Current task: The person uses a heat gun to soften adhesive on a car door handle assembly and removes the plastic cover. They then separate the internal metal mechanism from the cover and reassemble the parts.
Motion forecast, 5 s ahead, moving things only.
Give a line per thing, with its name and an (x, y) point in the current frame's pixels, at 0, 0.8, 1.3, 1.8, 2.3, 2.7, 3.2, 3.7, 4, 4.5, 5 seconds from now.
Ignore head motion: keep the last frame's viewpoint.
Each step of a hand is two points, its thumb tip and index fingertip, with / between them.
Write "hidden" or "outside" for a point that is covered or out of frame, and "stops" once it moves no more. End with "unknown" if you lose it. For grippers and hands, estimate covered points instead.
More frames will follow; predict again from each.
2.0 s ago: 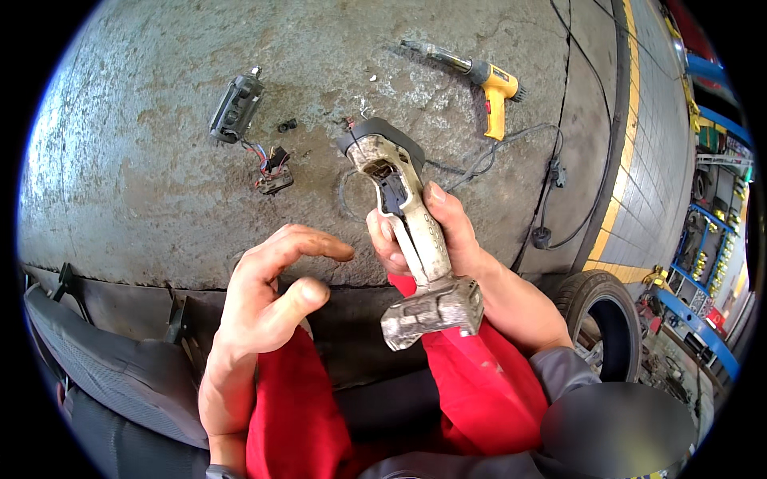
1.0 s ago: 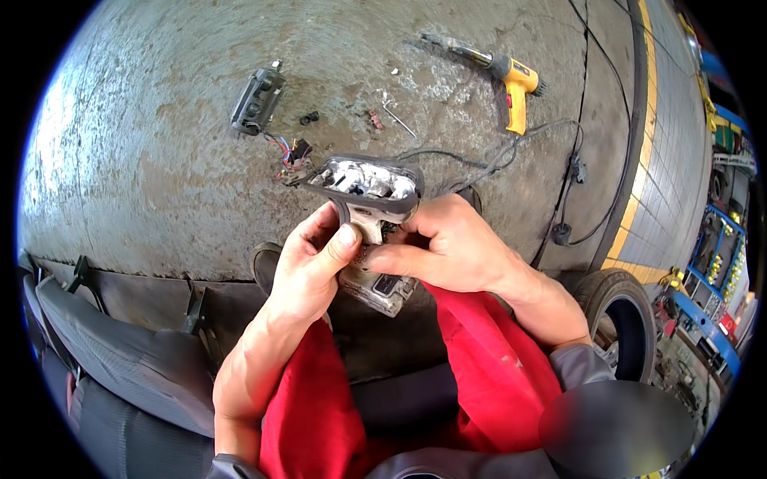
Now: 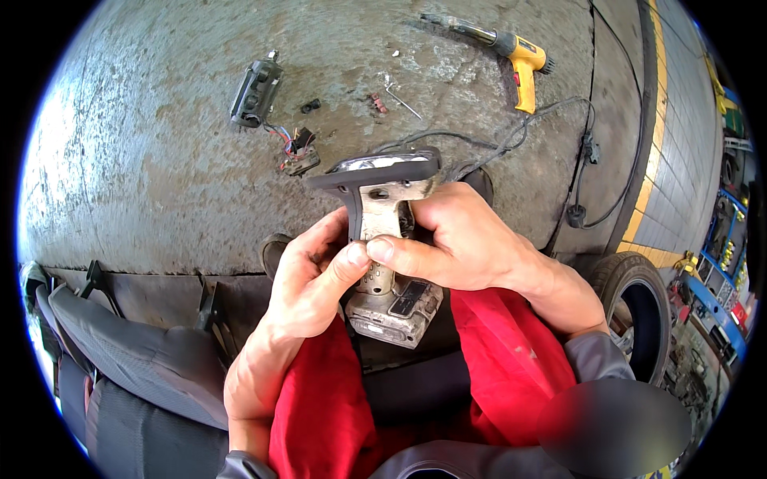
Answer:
beige and black plastic tool housing half: (376, 231) (340, 236) (330, 225) (329, 214) (344, 220) (346, 228) (352, 227) (405, 193) (401, 186) (345, 194) (293, 204)
beige and black plastic tool housing half: (405, 222) (363, 234) (355, 220) (354, 212) (365, 218) (371, 227) (375, 223) (341, 219) (318, 216) (274, 211) (320, 190)
left hand: (365, 248)/(369, 203) (318, 230)/(352, 198) (313, 212)/(351, 187) (343, 226)/(344, 182) (358, 229)/(348, 185) (363, 241)/(353, 195) (359, 240)/(353, 189) (390, 306)/(338, 200) (383, 290)/(338, 200) (326, 325)/(342, 204) (350, 291)/(343, 208)
right hand: (374, 254)/(412, 240) (367, 258)/(403, 226) (370, 237)/(395, 217) (367, 250)/(374, 204) (364, 247)/(360, 203) (369, 254)/(360, 205) (376, 253)/(363, 205) (396, 234)/(382, 196) (406, 240)/(385, 162) (401, 323)/(366, 172) (382, 295)/(371, 181)

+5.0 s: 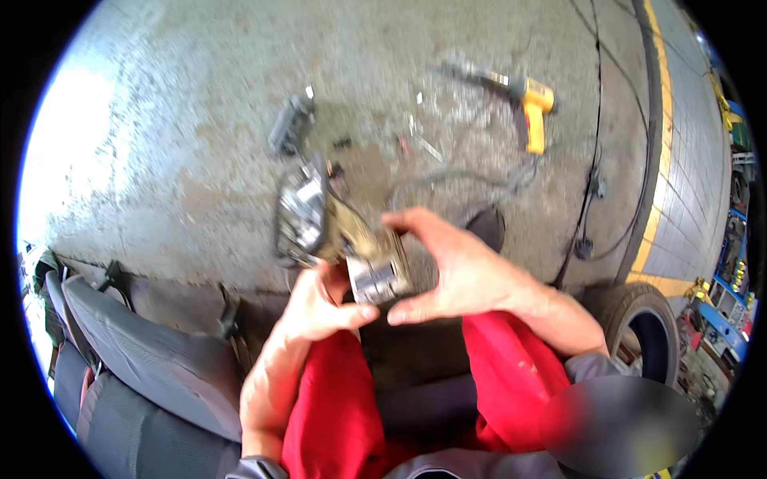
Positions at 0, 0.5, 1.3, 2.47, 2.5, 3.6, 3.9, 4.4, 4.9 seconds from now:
beige and black plastic tool housing half: (326, 237) (343, 246) (383, 276) (280, 266) (274, 267) (245, 275) (254, 280) (334, 287) (382, 280)
beige and black plastic tool housing half: (350, 228) (360, 249) (390, 289) (391, 220) (389, 218) (295, 241) (292, 240) (272, 235) (272, 235)
left hand: (371, 315)/(368, 244) (367, 310)/(358, 247) (391, 339)/(379, 275) (320, 354)/(325, 268) (314, 356)/(321, 268) (253, 363)/(302, 285) (280, 327)/(305, 295) (276, 377)/(358, 321) (361, 320)/(348, 279)
right hand: (399, 319)/(394, 222) (385, 313)/(376, 249) (406, 343)/(385, 280) (390, 308)/(392, 239) (387, 302)/(391, 235) (305, 267)/(327, 229) (303, 271)/(317, 230) (359, 236)/(327, 204) (416, 253)/(411, 233)

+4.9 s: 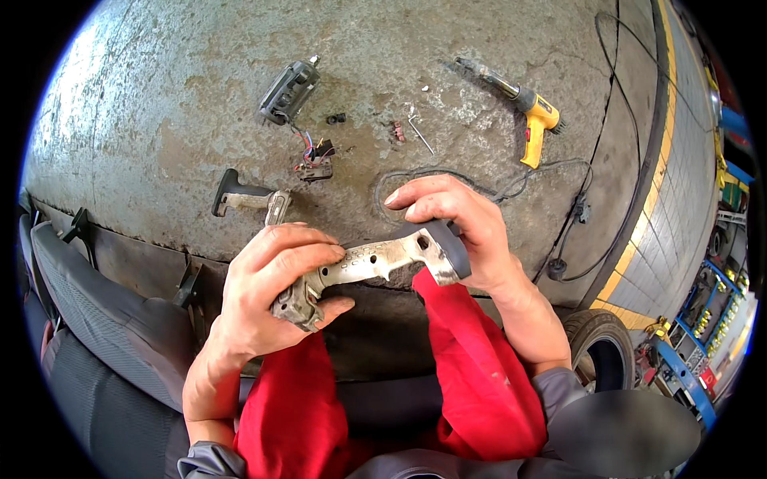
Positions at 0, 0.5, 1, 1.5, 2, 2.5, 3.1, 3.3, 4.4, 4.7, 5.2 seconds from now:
beige and black plastic tool housing half: (369, 260) (375, 270) (369, 284) (349, 259) (331, 243) (337, 244) (348, 217) (358, 225) (326, 233) (329, 235) (333, 234)
yellow heat gun: (538, 109) (538, 109) (538, 109) (538, 108) (543, 103) (609, 162) (560, 203) (546, 209) (514, 225) (496, 237) (452, 258)
left hand: (338, 300)/(333, 253) (335, 291)/(346, 269) (323, 286)/(358, 246) (343, 286)/(326, 189) (319, 265)/(298, 184) (331, 266)/(327, 203) (357, 231)/(335, 209) (362, 241)/(343, 218) (305, 234)/(291, 216) (321, 240)/(289, 220) (325, 235)/(291, 221)
right hand: (408, 237)/(411, 214) (406, 252)/(416, 231) (401, 255)/(385, 210) (522, 117)/(536, 117) (538, 120)/(538, 124) (593, 196)/(581, 178) (538, 243)/(538, 229) (524, 250)/(529, 242) (500, 267)/(502, 251) (486, 280)/(488, 261) (453, 294)/(453, 273)

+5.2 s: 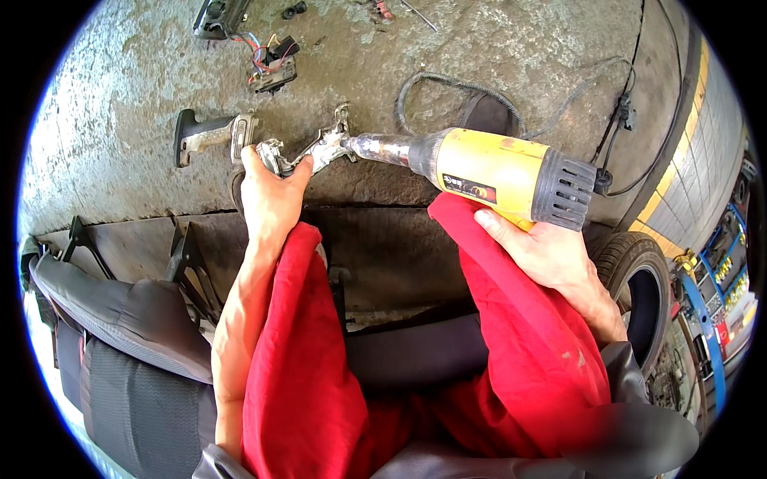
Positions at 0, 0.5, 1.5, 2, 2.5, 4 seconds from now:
yellow heat gun: (477, 168) (463, 164) (459, 156) (458, 163) (458, 160) (475, 155)
right hand: (482, 219)/(481, 188) (469, 214)/(467, 186) (462, 209)/(462, 175) (465, 211)/(463, 181) (466, 209)/(467, 180) (477, 205)/(475, 183)

